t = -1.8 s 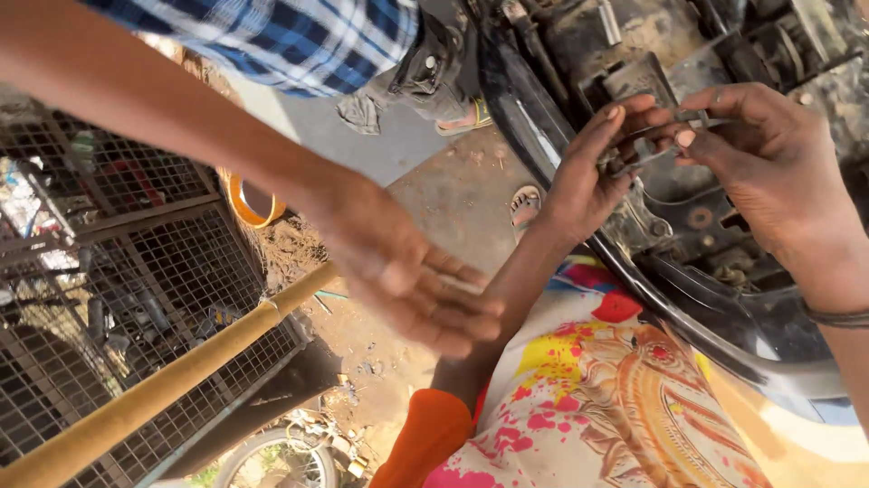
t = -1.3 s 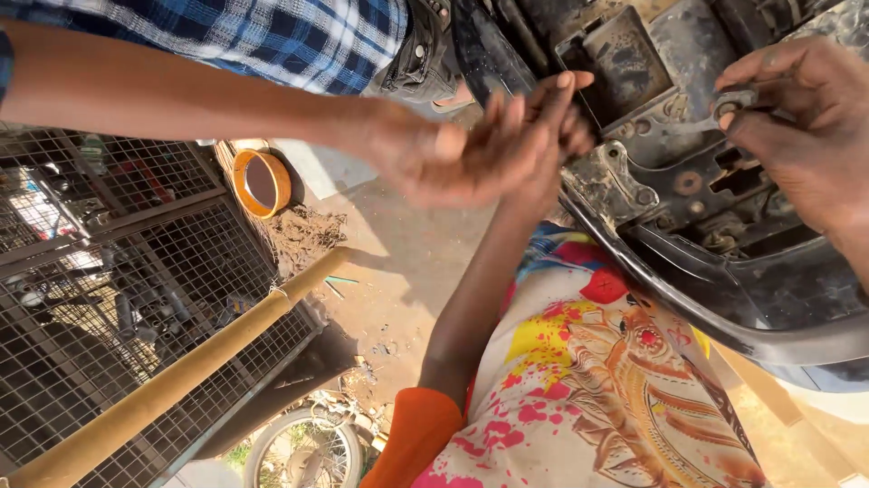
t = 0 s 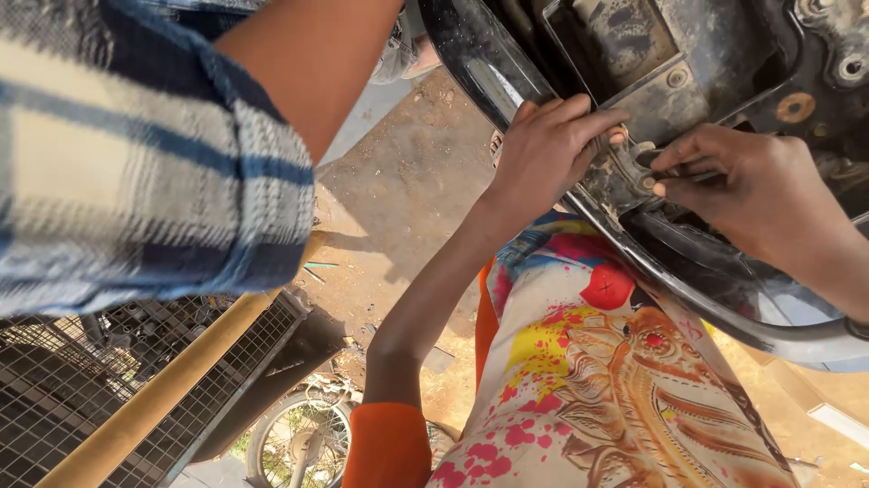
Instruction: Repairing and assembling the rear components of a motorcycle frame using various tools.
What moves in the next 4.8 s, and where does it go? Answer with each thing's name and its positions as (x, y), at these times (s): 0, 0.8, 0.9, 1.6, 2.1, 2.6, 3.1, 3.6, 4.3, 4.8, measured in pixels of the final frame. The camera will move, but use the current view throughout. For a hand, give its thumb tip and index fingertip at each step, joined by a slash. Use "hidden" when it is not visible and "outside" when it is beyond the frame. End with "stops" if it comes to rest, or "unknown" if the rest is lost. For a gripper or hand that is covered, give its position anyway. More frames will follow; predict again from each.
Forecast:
small metal latch bracket: (631, 167) (621, 189) (616, 180) (632, 176) (633, 171) (634, 169) (642, 146) (586, 112) (602, 150) (612, 175)
silver bolt with washer: hidden hidden hidden hidden hidden hidden hidden (544, 56) (537, 148) (557, 162)
left hand: (603, 145)/(623, 113) (610, 179)/(615, 154) (602, 171)/(611, 143) (611, 159)/(624, 125) (610, 155)/(613, 129) (614, 152)/(612, 135) (579, 138)/(574, 141) (566, 77)/(592, 73) (552, 151)/(568, 140) (570, 163)/(589, 152)
right hand: (664, 187)/(664, 165) (655, 205)/(659, 169) (643, 202)/(646, 176) (646, 203)/(649, 172) (660, 194)/(661, 174) (650, 198)/(660, 154) (666, 174)/(677, 150) (649, 120)/(647, 96) (655, 188)/(653, 177) (663, 198)/(621, 169)

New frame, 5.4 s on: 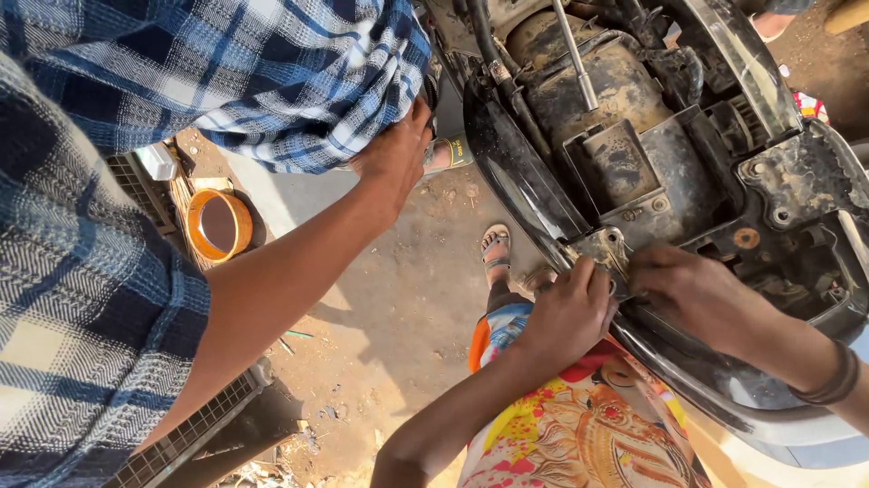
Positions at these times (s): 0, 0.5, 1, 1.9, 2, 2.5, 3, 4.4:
left hand: (612, 302)/(599, 284) (611, 293)/(597, 281) (611, 294)/(599, 280) (604, 294)/(594, 284) (607, 293)/(594, 284) (611, 280)/(596, 266) (600, 272)/(598, 248) (610, 271)/(598, 257)
right hand: (651, 303)/(628, 285) (662, 301)/(638, 281) (641, 289)/(649, 274) (641, 287)/(659, 280) (639, 289)/(652, 278) (664, 307)/(647, 290) (667, 296)/(661, 288) (638, 284)/(658, 290)

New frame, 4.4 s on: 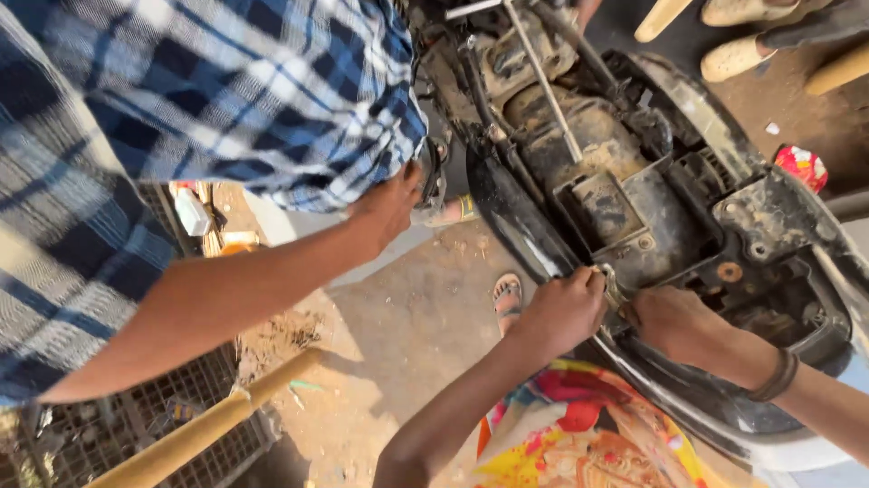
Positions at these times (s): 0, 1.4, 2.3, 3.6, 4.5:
right hand: (631, 320)/(651, 328) (653, 324)/(634, 313) (648, 330)/(634, 305) (653, 332)/(646, 310) (658, 341)/(645, 321)

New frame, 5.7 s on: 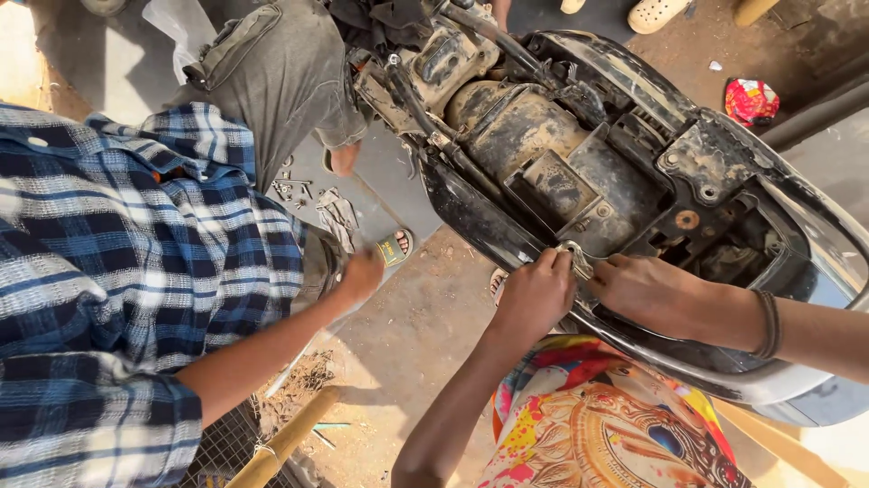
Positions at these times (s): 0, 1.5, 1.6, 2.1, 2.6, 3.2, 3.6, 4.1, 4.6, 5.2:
small metal latch bracket: (582, 268) (577, 264) (576, 263) (581, 263) (578, 264) (507, 281) (514, 284) (565, 268) (578, 257) (580, 260)
silver bolt with washer: hidden hidden hidden hidden hidden hidden (533, 277) (525, 248) hidden hidden
left hand: (570, 275)/(564, 259) (569, 275)/(558, 266) (569, 275)/(558, 262) (571, 274)/(563, 260) (574, 273)/(562, 264) (502, 238)/(523, 262) (503, 247)/(518, 251) (524, 249)/(554, 228) (559, 238)/(557, 232) (560, 238)/(555, 234)
right hand: (626, 303)/(597, 286) (615, 296)/(602, 279) (624, 292)/(594, 278) (626, 294)/(597, 277) (597, 294)/(594, 270) (607, 295)/(607, 268) (587, 289)/(587, 274) (593, 286)/(598, 284) (601, 264)/(630, 266) (603, 267)/(634, 270)

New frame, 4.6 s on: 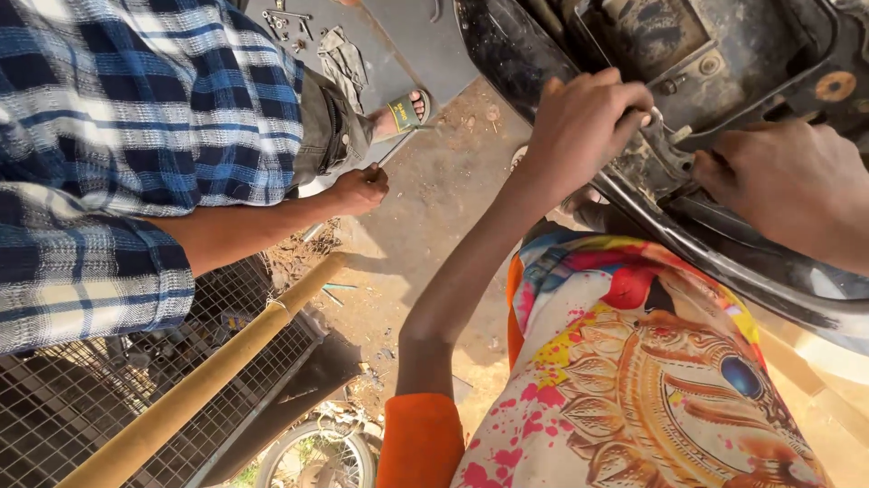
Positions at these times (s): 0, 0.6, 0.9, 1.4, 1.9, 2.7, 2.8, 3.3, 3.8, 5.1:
small metal latch bracket: (665, 146) (660, 152) (660, 154) (647, 146) (657, 140) (663, 138) (657, 135) (662, 136) (669, 144) (667, 129)
right hand: (696, 159)/(732, 166) (689, 165)/(727, 172) (746, 165)/(714, 161) (688, 170)/(674, 155) (678, 170)/(684, 158) (672, 180)/(689, 144) (677, 189)/(676, 158) (705, 181)/(694, 151) (700, 185)/(697, 158) (706, 172)/(673, 149)

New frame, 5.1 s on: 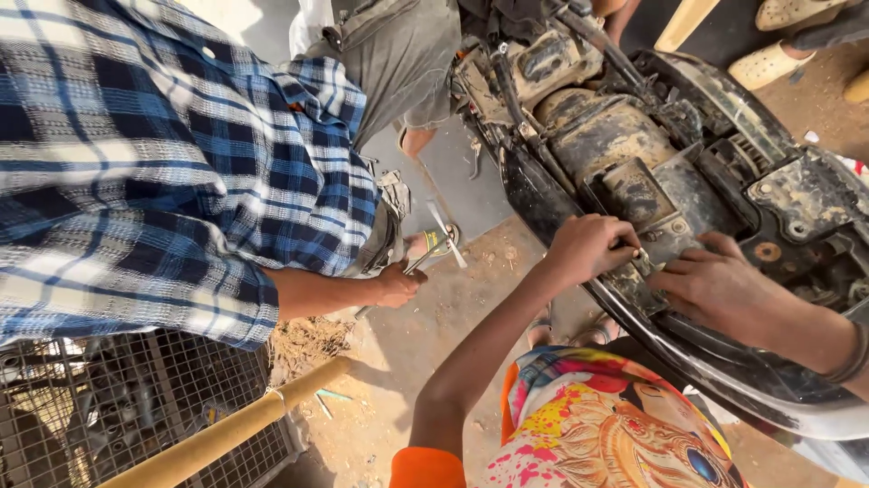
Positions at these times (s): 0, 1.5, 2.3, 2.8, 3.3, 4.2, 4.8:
short metal bolt: hidden hidden (639, 237) (719, 272) (832, 322) (785, 318) (792, 325)
silver bolt with washer: hidden (594, 237) hidden hidden (626, 255) (625, 257) hidden
left hand: (634, 255)/(631, 247) (551, 202)/(618, 193) (596, 229)/(593, 224) (603, 271)/(622, 257) (628, 256)/(629, 247) (624, 260)/(622, 252) (631, 253)/(631, 242)
right hand: (672, 302)/(647, 283) (682, 244)/(688, 226) (652, 242)/(648, 225) (680, 237)/(684, 220) (837, 338)/outside (788, 337)/(816, 326) (808, 347)/(823, 344)

